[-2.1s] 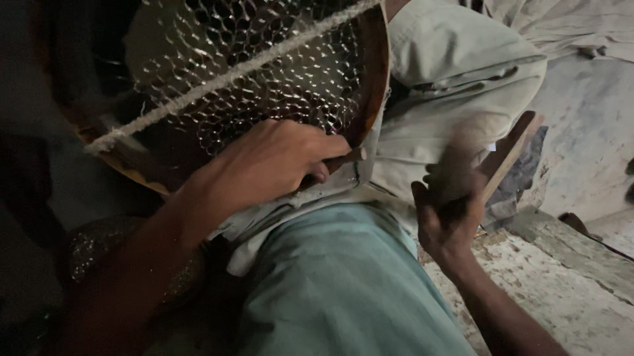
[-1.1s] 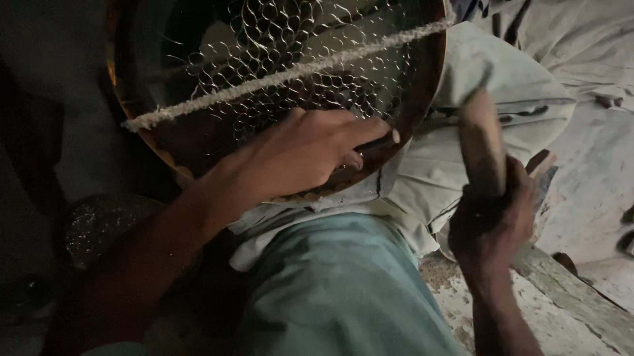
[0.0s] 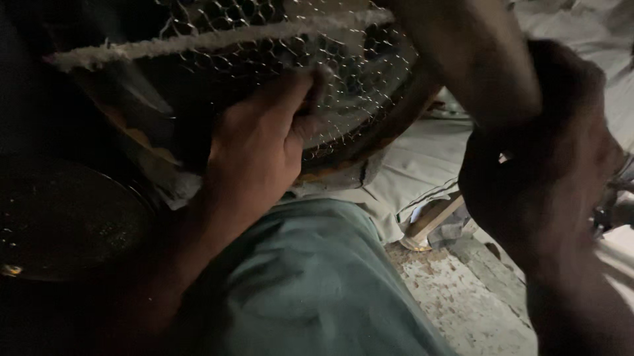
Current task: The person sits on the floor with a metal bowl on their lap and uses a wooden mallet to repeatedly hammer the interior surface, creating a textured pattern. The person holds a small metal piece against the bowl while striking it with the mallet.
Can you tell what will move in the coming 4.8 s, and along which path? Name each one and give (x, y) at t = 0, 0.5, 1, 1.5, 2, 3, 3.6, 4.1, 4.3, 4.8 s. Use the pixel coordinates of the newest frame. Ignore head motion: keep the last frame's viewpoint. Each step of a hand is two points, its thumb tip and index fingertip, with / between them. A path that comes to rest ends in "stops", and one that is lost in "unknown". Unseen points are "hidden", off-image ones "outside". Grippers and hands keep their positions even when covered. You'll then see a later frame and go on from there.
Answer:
flat wooden mallet: (500, 94) (467, 52) (394, 30) (440, 58) (501, 122) (507, 163) (473, 159) (513, 146) (518, 124) (453, 55)
small metal punch: (311, 95) (245, 110) (247, 111) (274, 113) (336, 95) (362, 128) (369, 116) (370, 116) (345, 100) (284, 94)
left hand: (321, 120)/(316, 68) (284, 119)/(255, 112) (285, 119)/(251, 112) (304, 122)/(280, 100) (343, 122)/(335, 90) (347, 137)/(355, 124) (355, 127)/(373, 105) (343, 115)/(375, 101) (345, 119)/(359, 88) (304, 111)/(289, 74)
right hand: (501, 114)/(508, 61) (513, 93)/(494, 22) (512, 77)/outside (517, 84)/(486, 16) (505, 133)/(522, 92) (452, 182)/(499, 160) (478, 171)/(502, 143) (453, 159)/(516, 143) (474, 131)/(508, 96) (514, 127)/(490, 55)

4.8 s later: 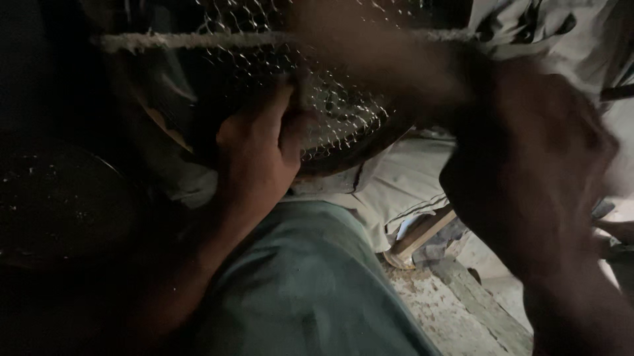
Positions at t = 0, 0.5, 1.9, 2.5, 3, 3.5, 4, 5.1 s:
flat wooden mallet: (446, 79) (468, 99) (489, 40) (488, 98) (524, 140) (485, 185) (492, 182) (361, 87)
small metal punch: (295, 99) (276, 107) (279, 102) (323, 93) (345, 108) (365, 114) (374, 137) hidden
left hand: (312, 116)/(302, 82) (296, 113)/(278, 99) (310, 116)/(290, 111) (336, 120)/(330, 76) (348, 124)/(352, 99) (350, 113)/(388, 93) (352, 116)/(375, 120) (295, 120)/(276, 125)
right hand: (495, 145)/(477, 81) (449, 103)/(427, 34) (534, 90)/(542, 22) (511, 132)/(484, 88) (496, 157)/(500, 131) (448, 195)/(490, 176) (424, 189)/(466, 174) (445, 131)/(426, 78)

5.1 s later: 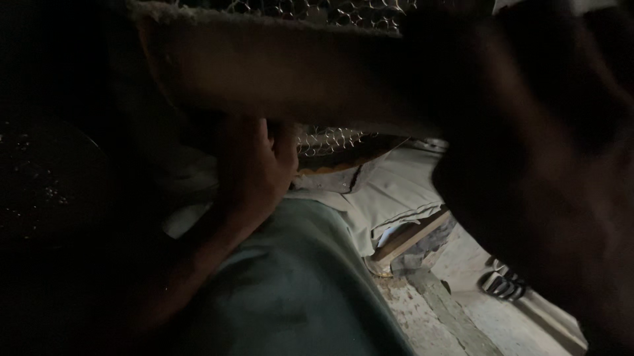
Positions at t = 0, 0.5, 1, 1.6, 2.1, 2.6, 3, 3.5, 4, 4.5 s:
flat wooden mallet: (386, 84) (359, 86) (364, 112) (416, 85) (445, 81) (479, 119) (449, 173) (379, 204) (416, 189) (472, 156)
small metal punch: hidden hidden hidden hidden hidden (326, 100) (59, 110) (126, 96) (246, 102) (334, 86)
left hand: (303, 114)/(282, 116) (300, 127)/(283, 108) (294, 156)/(283, 168) (308, 123)/(290, 118) (328, 116)/(311, 98) (332, 109)/(323, 81) (88, 96)/(44, 89) (161, 104)/(132, 88) (284, 102)/(264, 64) (330, 105)/(343, 71)
right hand: (463, 138)/(458, 80) (467, 120)/(446, 43) (460, 114)/(438, 27) (490, 108)/(478, 19) (513, 90)/(480, 36) (507, 135)/(485, 79) (420, 182)/(442, 176) (375, 184)/(392, 160) (404, 202)/(413, 193) (427, 177)/(456, 162)

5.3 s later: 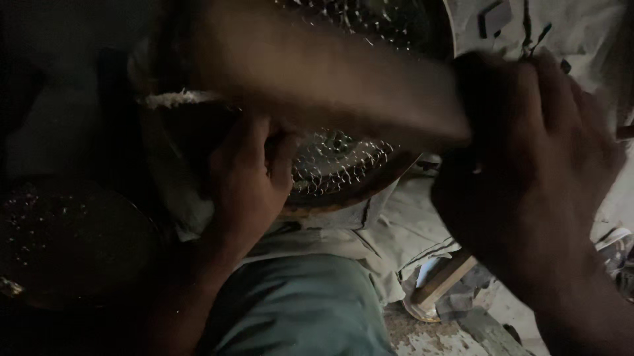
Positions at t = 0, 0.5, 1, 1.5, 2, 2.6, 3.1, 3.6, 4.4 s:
flat wooden mallet: (416, 99) (437, 69) (383, 81) (493, 65) (451, 188) (472, 209) (491, 197) (470, 196) (496, 75)
small metal punch: (273, 133) (265, 109) (265, 146) (295, 110) (365, 139) (379, 146) (358, 118) (347, 120) (292, 116)
left hand: (301, 134)/(286, 116) (294, 129)/(267, 104) (296, 130)/(279, 125) (314, 129)/(303, 103) (341, 134)/(357, 126) (340, 131)/(358, 130) (349, 138)/(355, 111) (344, 140)/(353, 113) (311, 132)/(300, 119)
right hand: (479, 139)/(473, 72) (462, 128)/(453, 79) (461, 114)/(454, 69) (469, 118)/(469, 77) (460, 198)/(471, 177) (420, 232)/(465, 216) (439, 204)/(472, 191) (449, 214)/(474, 190) (501, 82)/(468, 31)

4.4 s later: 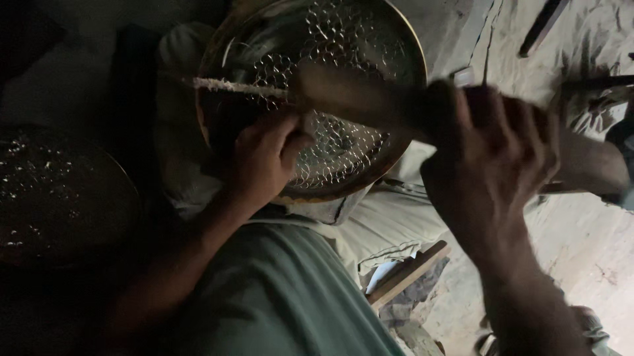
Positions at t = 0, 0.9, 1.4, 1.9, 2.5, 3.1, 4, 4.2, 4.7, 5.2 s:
flat wooden mallet: (451, 124) (378, 88) (458, 132) (390, 233) (447, 175) (356, 132) (460, 127) (396, 91) (443, 99) (459, 156)
small metal punch: (299, 121) (275, 125) (326, 127) (133, 100) (269, 135) (277, 140) (289, 148) (297, 136) (308, 129) (319, 140)
left hand: (312, 137)/(305, 125) (301, 140)/(284, 140) (323, 141)/(327, 124) (169, 106)/(137, 87) (294, 145)/(276, 143) (291, 160)/(273, 165) (314, 152)/(299, 142) (316, 151)/(302, 142) (323, 153)/(316, 126) (322, 162)/(322, 132)
right hand: (453, 129)/(438, 91) (451, 107)/(427, 78) (475, 157)/(460, 125) (379, 234)/(396, 224) (419, 187)/(455, 161) (345, 148)/(339, 91) (394, 130)/(383, 78) (440, 133)/(423, 66) (460, 147)/(456, 87) (464, 177)/(446, 134)

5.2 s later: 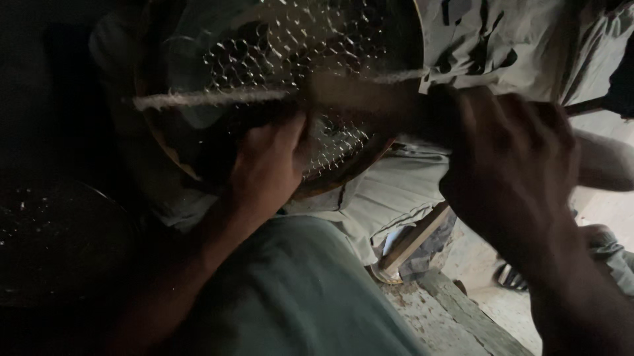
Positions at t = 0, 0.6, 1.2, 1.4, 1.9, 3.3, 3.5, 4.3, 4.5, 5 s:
flat wooden mallet: (466, 127) (426, 192) (347, 213) (347, 213) (347, 213) (347, 213) (347, 213) (401, 199) (470, 207) (445, 216)
small metal punch: (306, 124) (65, 123) (41, 57) (33, 70) outside hidden hidden (312, 148) (372, 163) (374, 177)
round hammered metal bowl: (279, 69) (279, 69) (297, 73) (304, 76) (333, 90) (332, 80) stops
white rope: (277, 94) (277, 94) (267, 39) (275, 85) (269, 71) (336, 72) stops
left hand: (313, 147)/(307, 114) (130, 122)/(81, 109) (99, 74)/(78, 62) (79, 73)/(67, 68) (61, 59)/(29, 55) unknown
right hand: (472, 143)/(447, 98) (402, 199)/(420, 190) (397, 100)/(395, 98) (419, 112)/(421, 99) (425, 86)/(434, 78) (351, 177)/(418, 144) (424, 165)/(458, 156) (382, 201)/(397, 187) (425, 215)/(457, 198) (409, 219)/(430, 209)

